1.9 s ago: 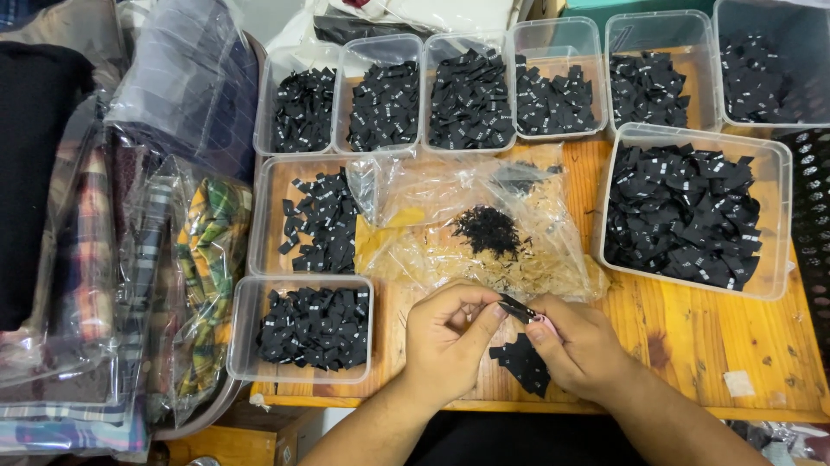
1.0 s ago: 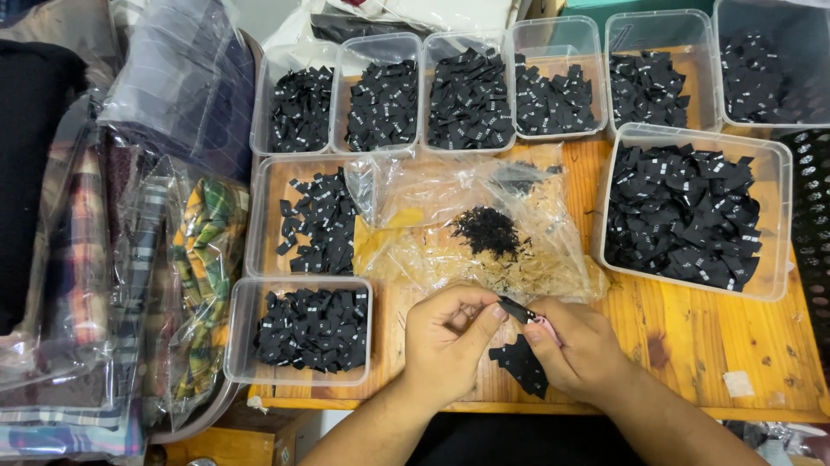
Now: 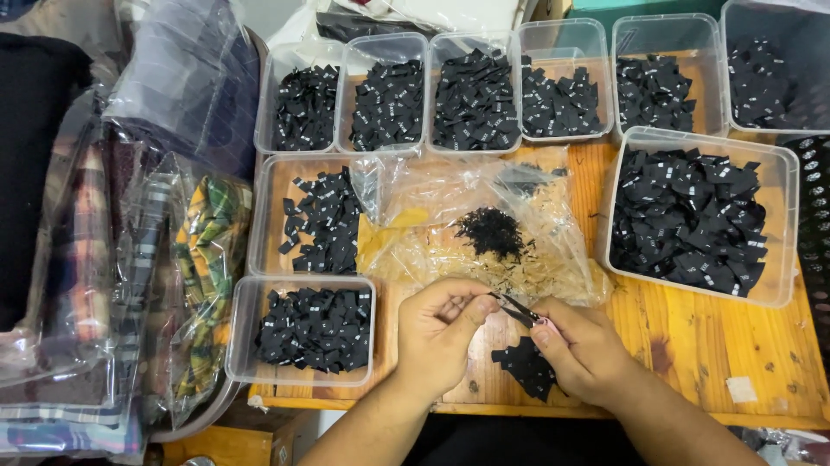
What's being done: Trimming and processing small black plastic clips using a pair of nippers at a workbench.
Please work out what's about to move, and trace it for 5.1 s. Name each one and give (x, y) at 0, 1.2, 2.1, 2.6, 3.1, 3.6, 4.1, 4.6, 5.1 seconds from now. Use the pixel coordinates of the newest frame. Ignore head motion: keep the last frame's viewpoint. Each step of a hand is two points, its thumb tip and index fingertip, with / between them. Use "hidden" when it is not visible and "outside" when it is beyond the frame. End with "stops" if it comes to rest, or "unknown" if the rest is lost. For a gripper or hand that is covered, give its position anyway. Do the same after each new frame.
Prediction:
pink-handled thread nippers: (533, 318) (530, 315) (526, 314) (542, 307) (550, 309) (560, 309) (561, 310) (565, 314) (570, 321)
small black tag: (495, 296) (504, 301) (503, 299) (500, 294) (479, 301) (330, 326) hidden hidden hidden
left hand: (492, 303)/(490, 292) (506, 310)/(503, 302) (505, 311)/(503, 303) (494, 302)/(502, 285) (458, 310)/(478, 290) (322, 334)/(329, 321) (322, 333)/(326, 310) (521, 360)/(540, 324) (530, 348)/(528, 339)
right hand: (536, 327)/(529, 328) (534, 324)/(524, 321) (531, 322)/(529, 328) (548, 315)/(537, 330) (556, 316)/(542, 332) (568, 317)/(548, 331) (571, 318)/(548, 333) (574, 323)/(553, 336) (581, 331)/(558, 341)

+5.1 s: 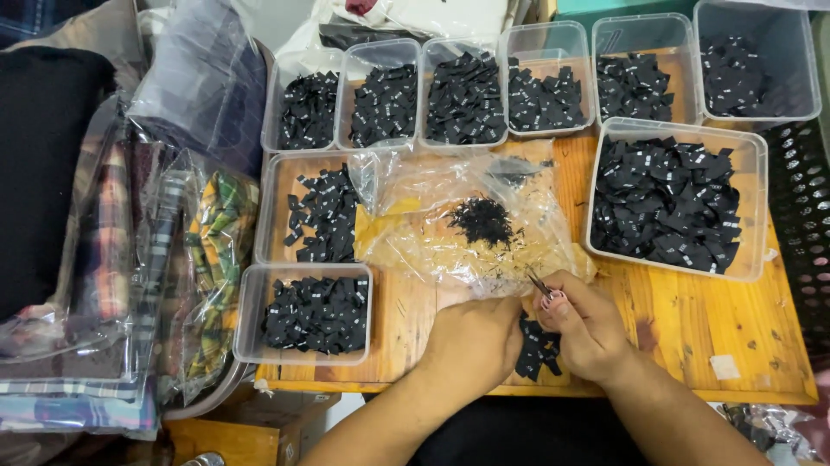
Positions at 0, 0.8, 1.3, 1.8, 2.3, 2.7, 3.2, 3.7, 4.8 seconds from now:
pink-handled thread nippers: (546, 293) (541, 293) (531, 293) (529, 288) stops
small black tag: hidden (470, 268) (471, 251) (480, 251) (482, 249) (478, 250) (486, 255) (495, 257) (501, 262)
left hand: (513, 324)/(513, 316) (470, 280)/(464, 253) (472, 258)/(479, 254) (479, 262)/(485, 248) (479, 256)/(475, 244) (477, 257)/(477, 243) (485, 264)/(476, 239) (494, 265)/(484, 242) (502, 270)/(491, 254)
right hand: (555, 300)/(537, 313) (547, 298)/(534, 312) (538, 300)/(528, 314) (533, 295)/(526, 310) (534, 296)/(524, 306) (532, 294)/(523, 304) (531, 291)/(520, 295) stops

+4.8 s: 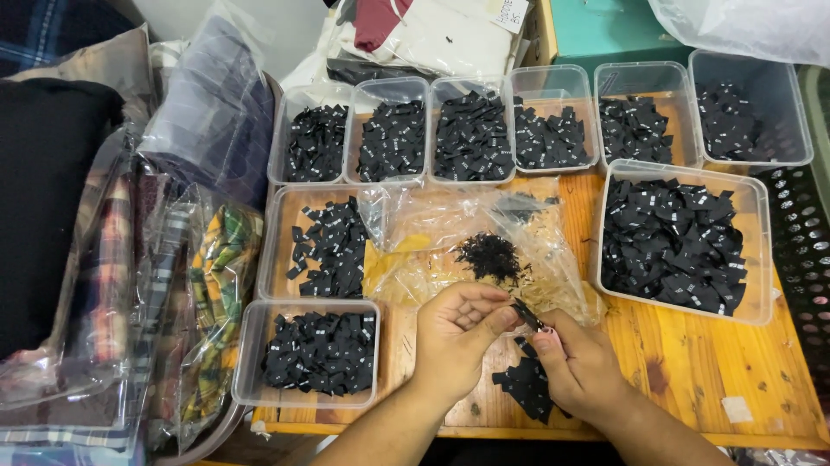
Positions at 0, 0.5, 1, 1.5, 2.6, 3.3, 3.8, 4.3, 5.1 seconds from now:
small black tag: (515, 306) (514, 305) (513, 305) (511, 306) (509, 308) (511, 306) (512, 310) (483, 305) hidden
left hand: (516, 314)/(504, 298) (516, 315)/(506, 296) (514, 316)/(504, 295) (510, 314)/(501, 295) (512, 316)/(501, 294) (515, 317)/(504, 292) (514, 318)/(502, 295) (464, 315)/(479, 293) (290, 161)/(305, 155)
right hand: (542, 337)/(535, 333) (539, 337)/(535, 338) (538, 336)/(536, 342) (550, 330)/(539, 350) (539, 335)/(530, 344) (539, 336)/(534, 341) (543, 333)/(536, 349) (559, 329)/(548, 353) (548, 330)/(540, 360)

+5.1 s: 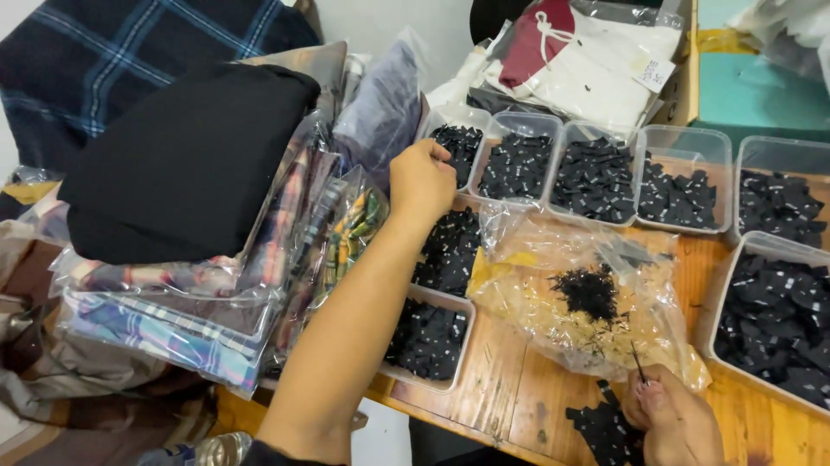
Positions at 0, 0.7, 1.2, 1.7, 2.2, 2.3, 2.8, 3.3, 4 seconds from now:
pink-handled thread nippers: (645, 379) (651, 367) (656, 372) (658, 371) (642, 373) (639, 371) (645, 344) (656, 340) (623, 357)
small black tag: (607, 392) (607, 392) (601, 388) (605, 364) (609, 336) (605, 332) (600, 319) (610, 333) (591, 324)
left hand: (434, 166)/(447, 164) (592, 394)/(605, 385) (583, 417)/(611, 399) (617, 384)/(627, 377) (604, 331)/(626, 322) (600, 327)/(622, 318) (589, 320)/(590, 294) (610, 323)/(610, 306) (592, 328)/(595, 319)
right hand: (651, 378)/(632, 407) (668, 367)/(639, 398) (671, 374)/(645, 406) (674, 375)/(639, 400) (651, 380)/(634, 397) (644, 377)/(629, 394) (649, 351)/(627, 362) (621, 347)/(622, 349) (628, 361)/(602, 356)

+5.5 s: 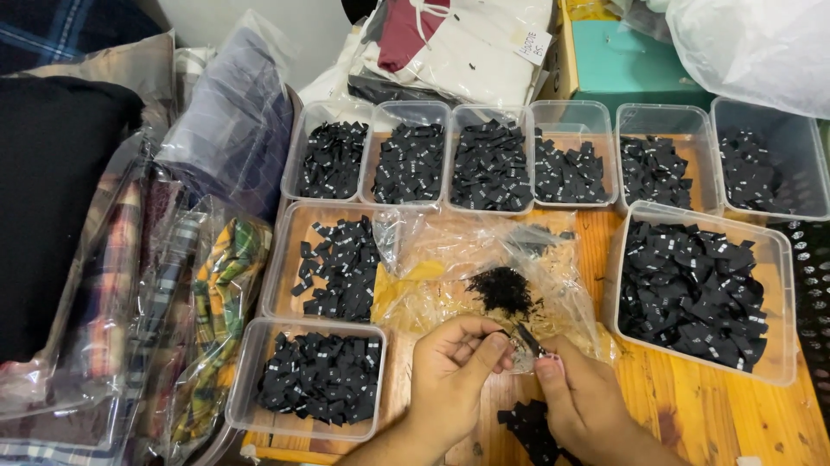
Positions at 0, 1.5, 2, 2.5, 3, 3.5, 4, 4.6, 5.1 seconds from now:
pink-handled thread nippers: (541, 352) (570, 342) (590, 330) (582, 334) (541, 358) (539, 362) stops
small black tag: (506, 335) (529, 357) (546, 344) (526, 341) (509, 334) (509, 340) (511, 345) stops
left hand: (504, 341)/(506, 336) (530, 371)/(533, 359) (517, 345)/(530, 358) (530, 354)/(527, 335) (507, 341)/(511, 335) (504, 346)/(506, 339) (511, 352)/(510, 346) stops
right hand: (545, 362)/(534, 363) (541, 356)/(540, 358) (556, 343)/(554, 347) (559, 347)/(544, 338) (546, 368)/(536, 366) (542, 373)/(545, 383) (541, 376)/(540, 382) stops

